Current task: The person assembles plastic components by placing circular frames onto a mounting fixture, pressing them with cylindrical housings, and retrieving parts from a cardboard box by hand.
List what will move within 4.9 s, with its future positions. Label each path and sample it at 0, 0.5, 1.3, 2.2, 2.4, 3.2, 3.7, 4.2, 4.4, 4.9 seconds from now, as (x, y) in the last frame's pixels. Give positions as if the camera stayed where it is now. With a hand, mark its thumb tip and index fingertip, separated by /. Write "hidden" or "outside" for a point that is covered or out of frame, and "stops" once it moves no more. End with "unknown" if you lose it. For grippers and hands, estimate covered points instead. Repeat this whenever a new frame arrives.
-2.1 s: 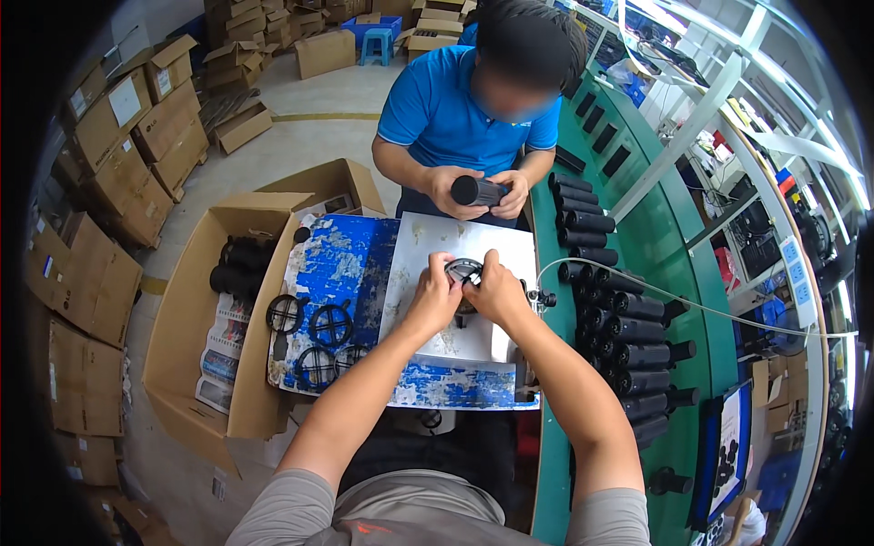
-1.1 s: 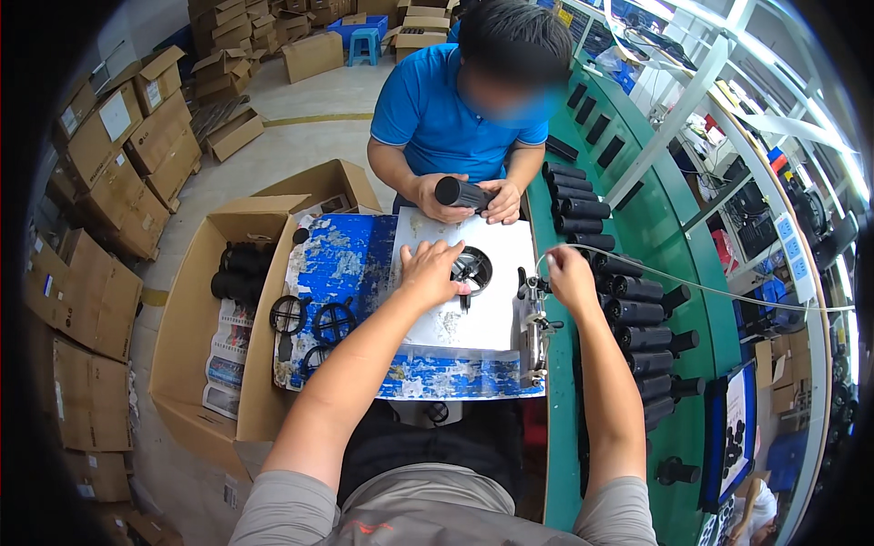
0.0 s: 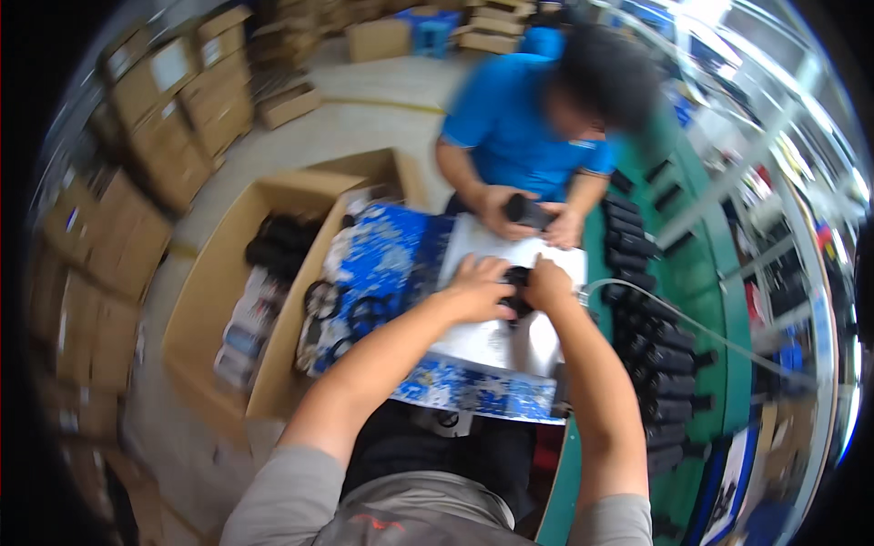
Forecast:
black circular plastic frame: (322, 299) (322, 299) (454, 460) (470, 430) (476, 422) (517, 290) (536, 293) (527, 292) (515, 291) (508, 294)
left hand: (508, 319)/(504, 301) (507, 309)/(505, 280) (425, 463)/(425, 449) (468, 441)/(471, 409) (465, 431)/(465, 401) (505, 289)/(505, 255) (531, 317)/(536, 268) (513, 321)/(513, 303) (510, 323)/(509, 308) (494, 305)/(495, 278)
right hand: (523, 287)/(537, 268) (546, 286)/(556, 271) (482, 441)/(479, 418) (476, 441)/(490, 416) (477, 436)/(500, 407) (527, 298)/(539, 271) (617, 344)/(614, 331) (551, 283)/(560, 271) (524, 282)/(531, 270) (540, 302)/(546, 292)

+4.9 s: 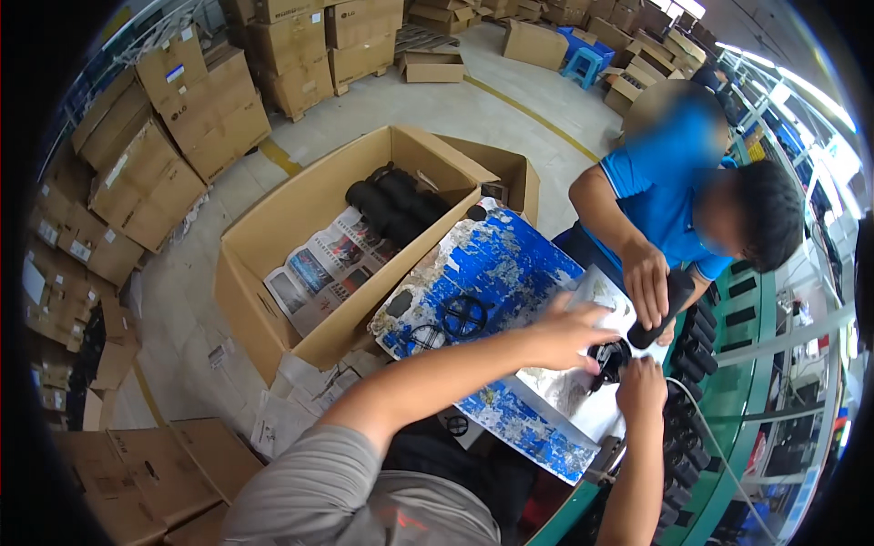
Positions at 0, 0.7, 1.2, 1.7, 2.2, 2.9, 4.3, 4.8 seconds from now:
black circular plastic frame: hidden hidden (421, 211) (499, 342) (499, 342) (499, 342) (595, 396) (607, 355)
black circular plastic frame: hidden hidden (414, 207) (496, 329) stops
black circular plastic frame: hidden hidden hidden hidden hidden (455, 283) (501, 258) (501, 258)
black circular plastic frame: hidden hidden hidden hidden hidden (452, 286) (458, 268) (458, 268)
left hand: (594, 364)/(606, 340) (385, 237)/(372, 213) (404, 231)/(401, 210) (477, 276)/(475, 265) (408, 250)/(408, 234) (451, 313)/(460, 296) (589, 399)/(597, 374) (600, 358)/(610, 333)
right hand: (624, 376)/(633, 370) (473, 422)/(483, 421) (475, 414)/(483, 413) (476, 416)/(484, 415) (474, 427)/(482, 423) (462, 390)/(465, 384) (604, 407)/(629, 393) (609, 363)/(632, 350)

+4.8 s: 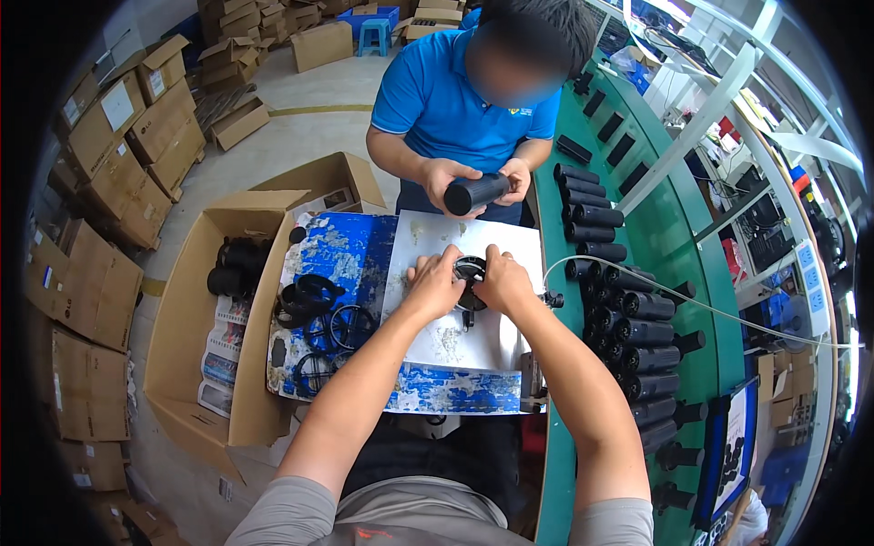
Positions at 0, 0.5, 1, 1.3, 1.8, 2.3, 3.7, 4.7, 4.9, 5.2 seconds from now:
black circular plastic frame: (317, 289) (317, 289) (317, 289) (317, 289) (317, 289) (320, 256) (428, 448) (444, 393) (469, 298) (472, 277)
left hand: (462, 287)/(456, 260) (467, 310)/(461, 261) (468, 307)/(460, 260) (466, 310)/(464, 290) (476, 311)/(470, 300) (352, 271)/(345, 259) (429, 449)/(426, 424) (434, 400)/(422, 375) (459, 306)/(445, 281) (463, 281)/(455, 256)
right hand: (478, 286)/(493, 260) (483, 286)/(495, 267) (560, 355)/(559, 338) (501, 276)/(514, 257) (488, 274)/(496, 257) (550, 361)/(554, 348) (439, 448)/(443, 413) (450, 400)/(479, 374) (472, 308)/(497, 283) (480, 284)/(496, 256)

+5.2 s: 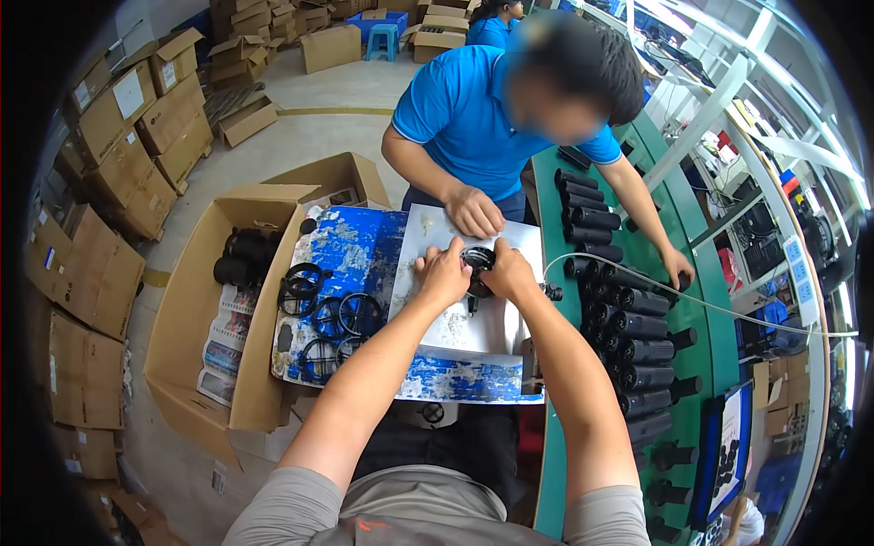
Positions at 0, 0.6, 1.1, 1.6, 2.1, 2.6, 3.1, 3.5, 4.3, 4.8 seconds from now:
black circular plastic frame: (303, 281) (303, 281) (303, 281) (303, 281) (303, 281) (316, 266) (422, 434) (441, 436) (436, 409) (474, 283)
left hand: (468, 274)/(461, 250) (469, 297)/(460, 248) (467, 298)/(463, 263) (467, 302)/(466, 290) (422, 288)/(417, 276) (321, 285)/(315, 284) (399, 453)/(400, 449) (421, 450)/(421, 435) (431, 412)/(426, 387) (468, 300)/(457, 272)
right hand: (483, 277)/(499, 252) (519, 250)/(520, 237) (574, 330)/(577, 309) (485, 267)/(489, 253) (498, 274)/(507, 256) (456, 451)/(454, 439) (443, 424)/(431, 418) (458, 423)/(444, 407) (440, 419)/(452, 389) (475, 301)/(502, 269)

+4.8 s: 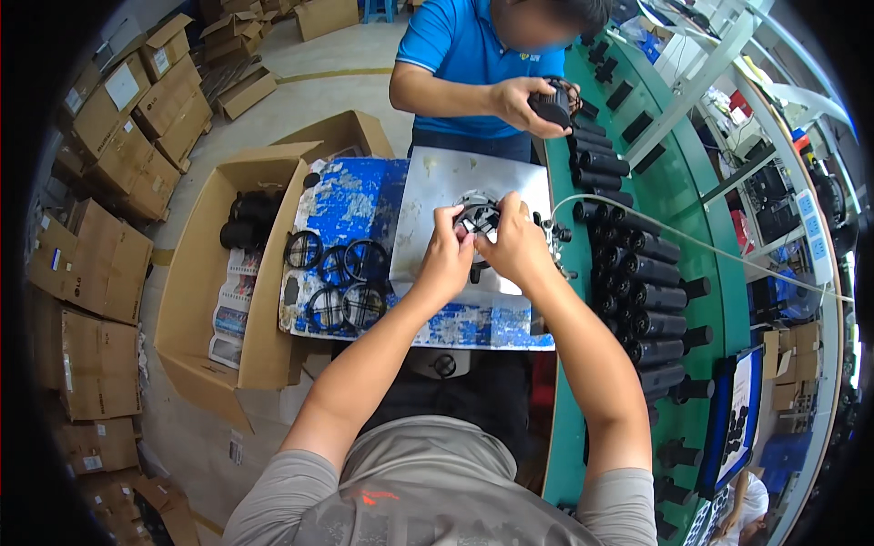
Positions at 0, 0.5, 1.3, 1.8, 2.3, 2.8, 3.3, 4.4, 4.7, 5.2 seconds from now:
black circular plastic frame: (303, 250) (303, 250) (303, 250) (303, 250) (303, 250) (299, 252) (437, 356) (451, 351) (445, 359) (433, 362)
left hand: (472, 239)/(460, 211) (465, 217)/(455, 183) (480, 239)/(479, 190) (470, 247)/(468, 229) (450, 228)/(447, 208) (312, 267)/(301, 266) (415, 360)/(406, 331) (438, 359)/(428, 332) (433, 369)/(427, 343) (420, 370)/(408, 346)
right hand: (480, 240)/(506, 207) (493, 220)/(498, 194) (584, 282)/(581, 267) (487, 208)/(492, 195) (514, 206)/(520, 186) (444, 378)/(442, 361) (442, 365)/(450, 332) (451, 362)/(478, 346) (447, 366)/(474, 350) (441, 371)/(460, 355)

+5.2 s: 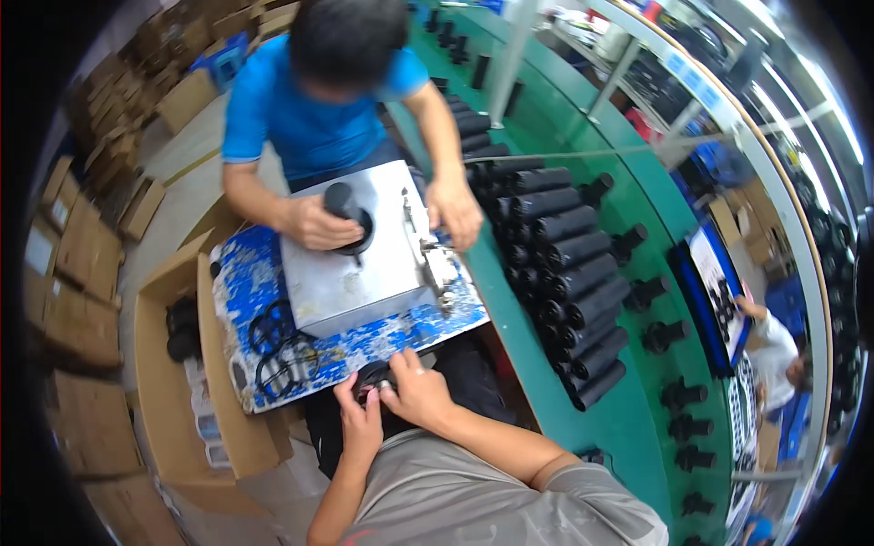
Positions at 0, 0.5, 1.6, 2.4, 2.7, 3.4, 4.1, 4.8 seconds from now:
black circular plastic frame: (283, 319) (283, 319) (283, 319) (283, 319) (283, 319) (283, 319) (287, 321) (328, 385)
black circular plastic frame: (376, 382) (354, 235) (358, 226) (365, 229) (360, 230) (364, 232) (355, 233) (355, 233)
left hand: (369, 394)/(349, 377) (354, 248)/(342, 234) (367, 249)/(359, 221) (372, 255)/(349, 209) (367, 253)/(344, 212) (364, 260)/(357, 248) (275, 300)/(261, 294) (324, 367)/(318, 357)
right hand: (386, 387)/(396, 366) (367, 241)/(376, 211) (372, 232)/(380, 204) (473, 235)/(464, 225) (482, 263)/(469, 248) (372, 222)/(376, 205) (379, 221)/(375, 204) (367, 377)/(358, 372)

